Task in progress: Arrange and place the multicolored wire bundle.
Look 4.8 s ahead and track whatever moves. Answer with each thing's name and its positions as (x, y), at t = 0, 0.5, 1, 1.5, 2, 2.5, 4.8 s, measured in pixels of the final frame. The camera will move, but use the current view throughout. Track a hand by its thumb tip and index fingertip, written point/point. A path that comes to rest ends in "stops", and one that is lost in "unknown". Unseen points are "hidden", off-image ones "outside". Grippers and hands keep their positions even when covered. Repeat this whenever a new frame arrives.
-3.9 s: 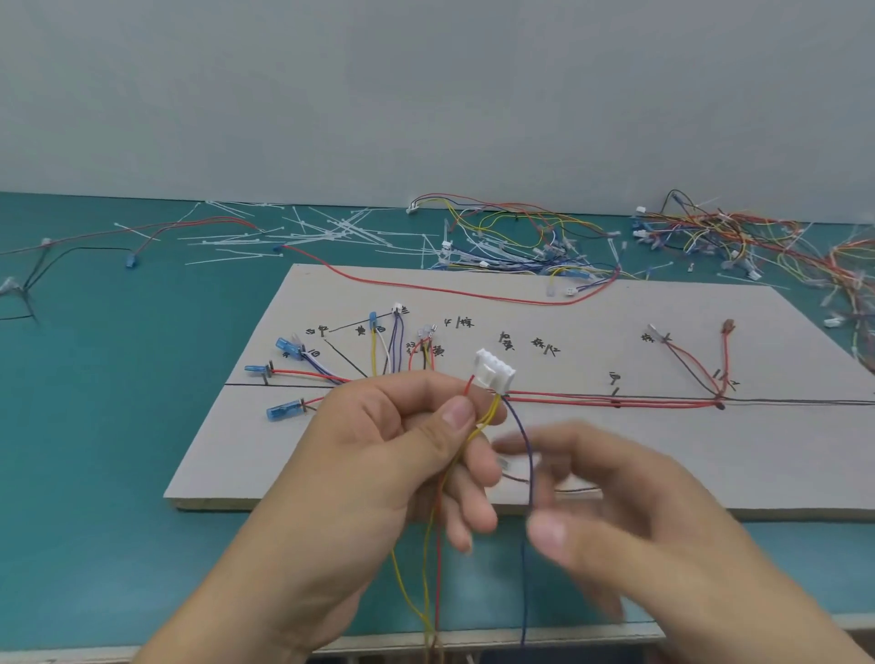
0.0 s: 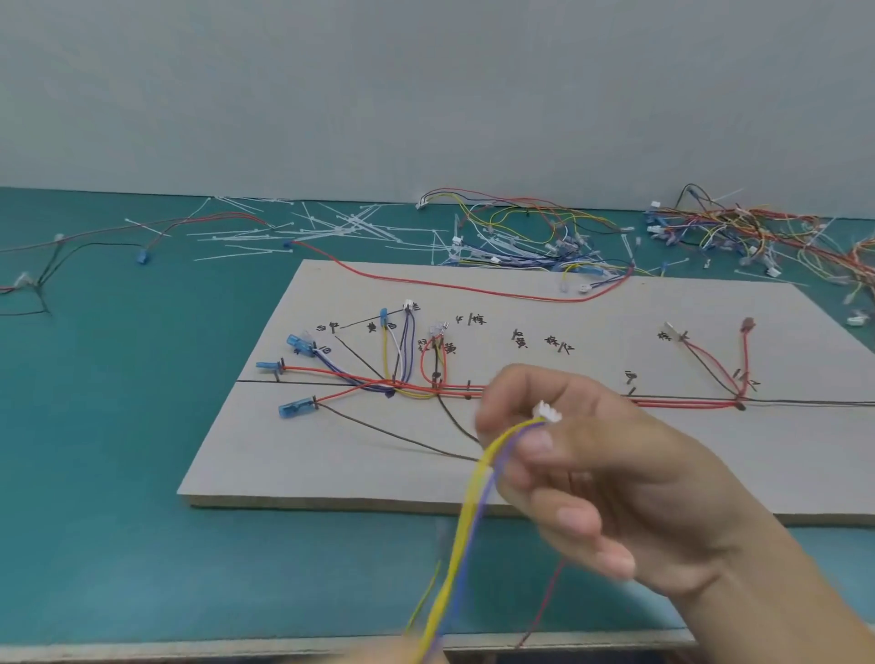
multicolored wire bundle with white connector: (485, 472) (488, 392) (447, 422) (419, 408) (408, 403) hidden hidden
right hand: (521, 469)/(472, 432) (521, 346)/(508, 316) (451, 379)/(437, 345) (425, 377)/(411, 325) (431, 383)/(404, 337) unknown

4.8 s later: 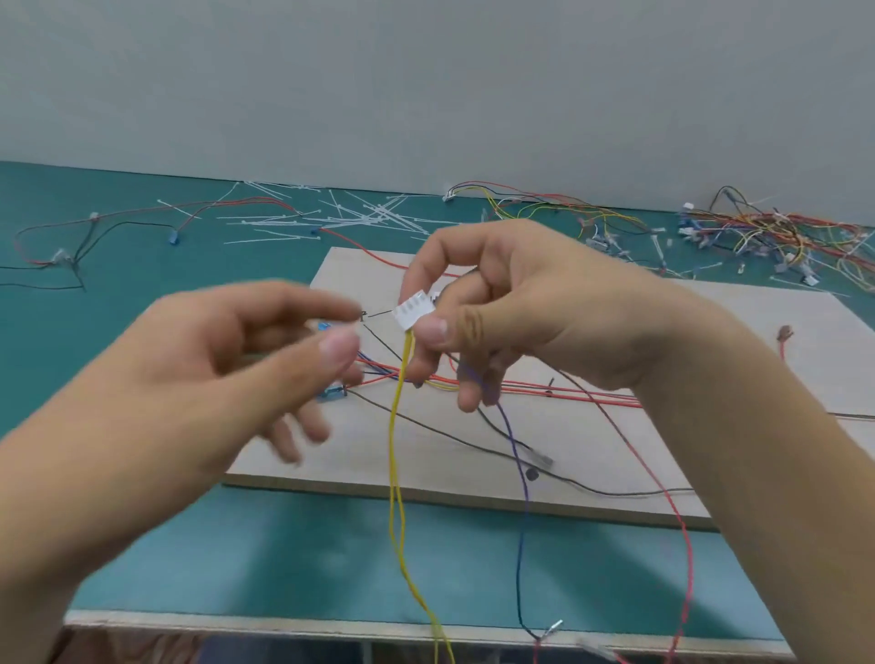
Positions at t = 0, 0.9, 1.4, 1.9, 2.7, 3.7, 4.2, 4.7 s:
multicolored wire bundle with white connector: hidden (335, 402) (319, 404) (329, 369) (327, 375) (329, 373) (346, 407) (463, 381)

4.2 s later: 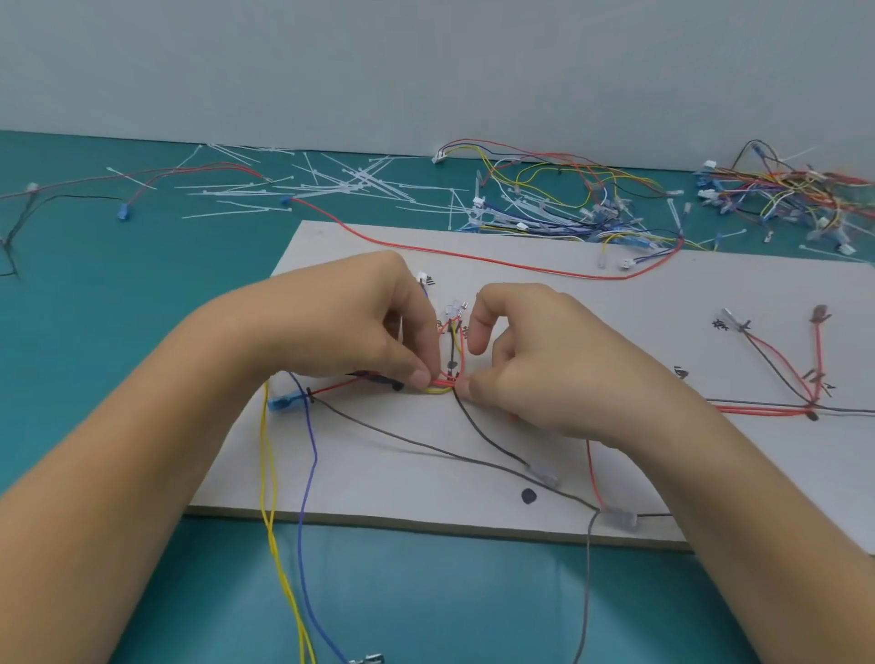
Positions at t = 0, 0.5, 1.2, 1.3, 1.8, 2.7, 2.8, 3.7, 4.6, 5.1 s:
multicolored wire bundle with white connector: (312, 418) (449, 383) (452, 381) (453, 381) (453, 379) (483, 384) stops
left hand: (428, 378)/(433, 374) (440, 378)/(439, 371) (448, 376)/(454, 364) (447, 377)/(453, 364) (444, 380)/(452, 365) (472, 380)/(488, 380) (474, 378)/(488, 378) (475, 378)/(480, 372) stops
right hand: (458, 379)/(479, 353) (525, 377)/(523, 384) (594, 393)/(606, 398) (593, 391)/(610, 396) (616, 383)/(636, 385) (611, 349)/(624, 354) (606, 341)/(625, 350) (590, 308)/(611, 338) (583, 305)/(606, 334) (615, 326)/(612, 330)

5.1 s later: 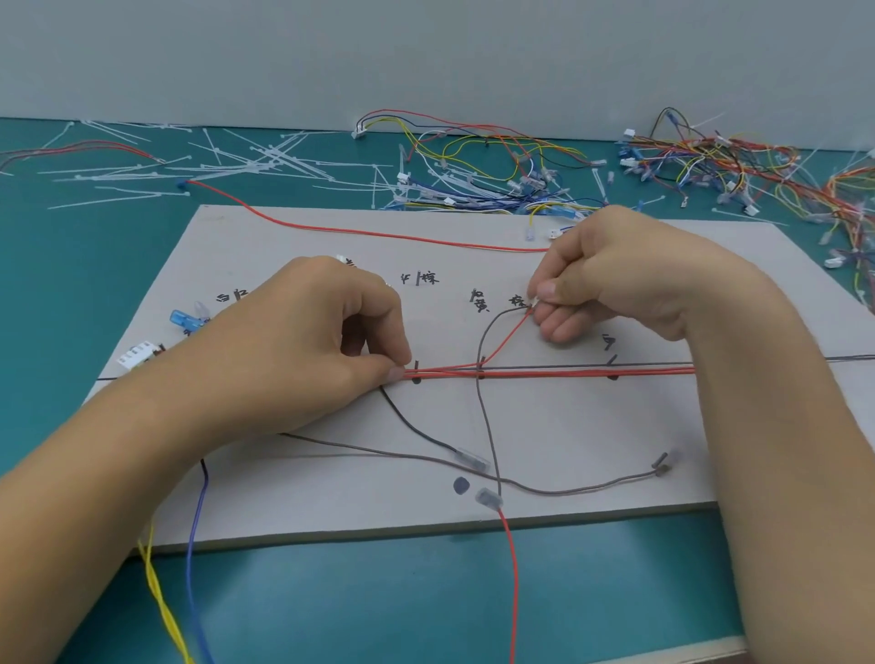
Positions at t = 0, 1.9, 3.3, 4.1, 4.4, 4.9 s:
multicolored wire bundle with white connector: (414, 371) (388, 368) stops
left hand: (399, 368)/(400, 366) (584, 538)/(552, 543) (413, 255)/(424, 262) (408, 263)/(422, 270) (413, 271)/(417, 263) (412, 316)/(395, 303)
right hand: (544, 298)/(541, 302) (487, 349)/(487, 348) (483, 358)/(480, 354) (483, 356)/(480, 352) stops

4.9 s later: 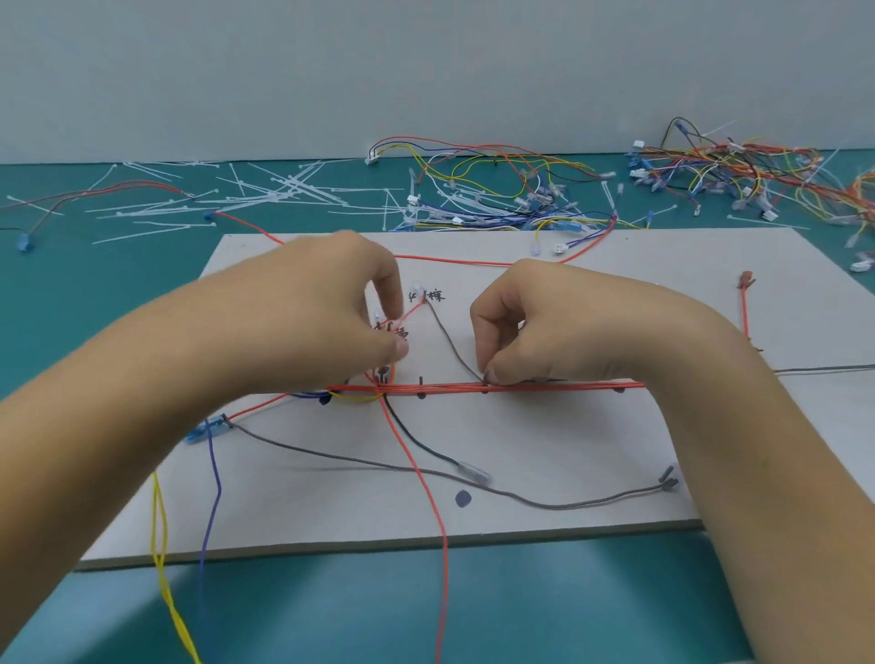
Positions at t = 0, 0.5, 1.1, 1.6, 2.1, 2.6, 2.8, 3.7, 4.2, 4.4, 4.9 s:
multicolored wire bundle with white connector: (396, 386) (417, 385) (476, 389) (493, 384) (500, 386) (498, 384) (497, 384) (279, 392) (441, 385) stops
left hand: (414, 333)/(398, 322) (406, 354)/(428, 350) (471, 382)/(479, 383) (490, 391)/(470, 362) (488, 373)/(480, 370) (488, 369)/(484, 372) (486, 368)/(484, 369) (265, 403)/(271, 386) (413, 384)/(436, 390) (423, 386)/(444, 390) (421, 389)/(447, 391)
right hand: (493, 370)/(485, 368) (491, 372)/(484, 370) (486, 385)/(501, 392) (537, 378)/(528, 388) (589, 378)/(588, 393) (624, 374)/(630, 384) (621, 377)/(624, 381) (429, 376)/(434, 384) (522, 374)/(533, 383) (553, 368)/(561, 378) (561, 371)/(585, 371)

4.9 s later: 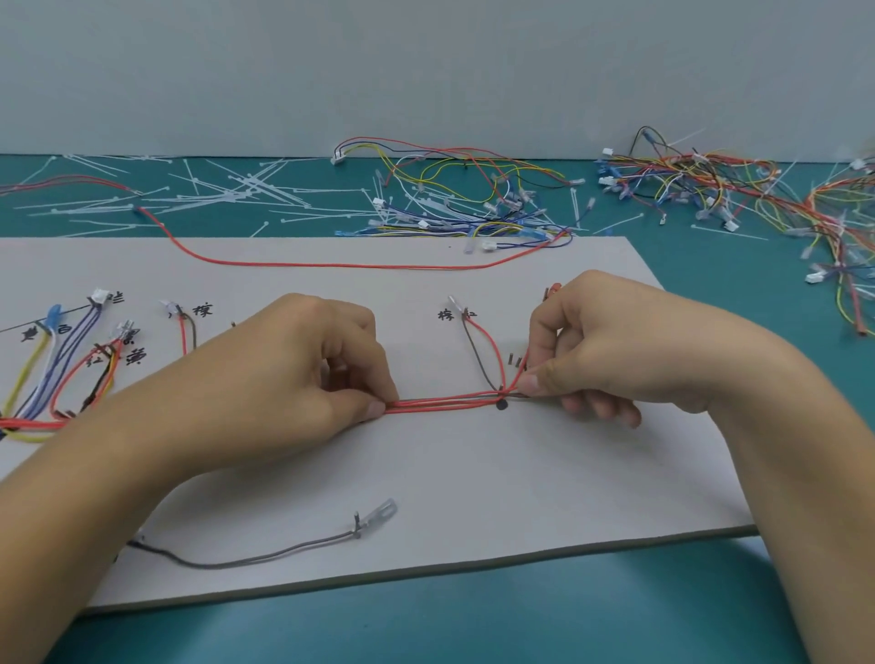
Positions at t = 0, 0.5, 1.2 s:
left hand: (377, 407)/(402, 411) (371, 396)/(436, 412) (375, 396)/(435, 411)
right hand: (524, 385)/(548, 386) (527, 348)/(520, 354) (537, 349)/(521, 358)

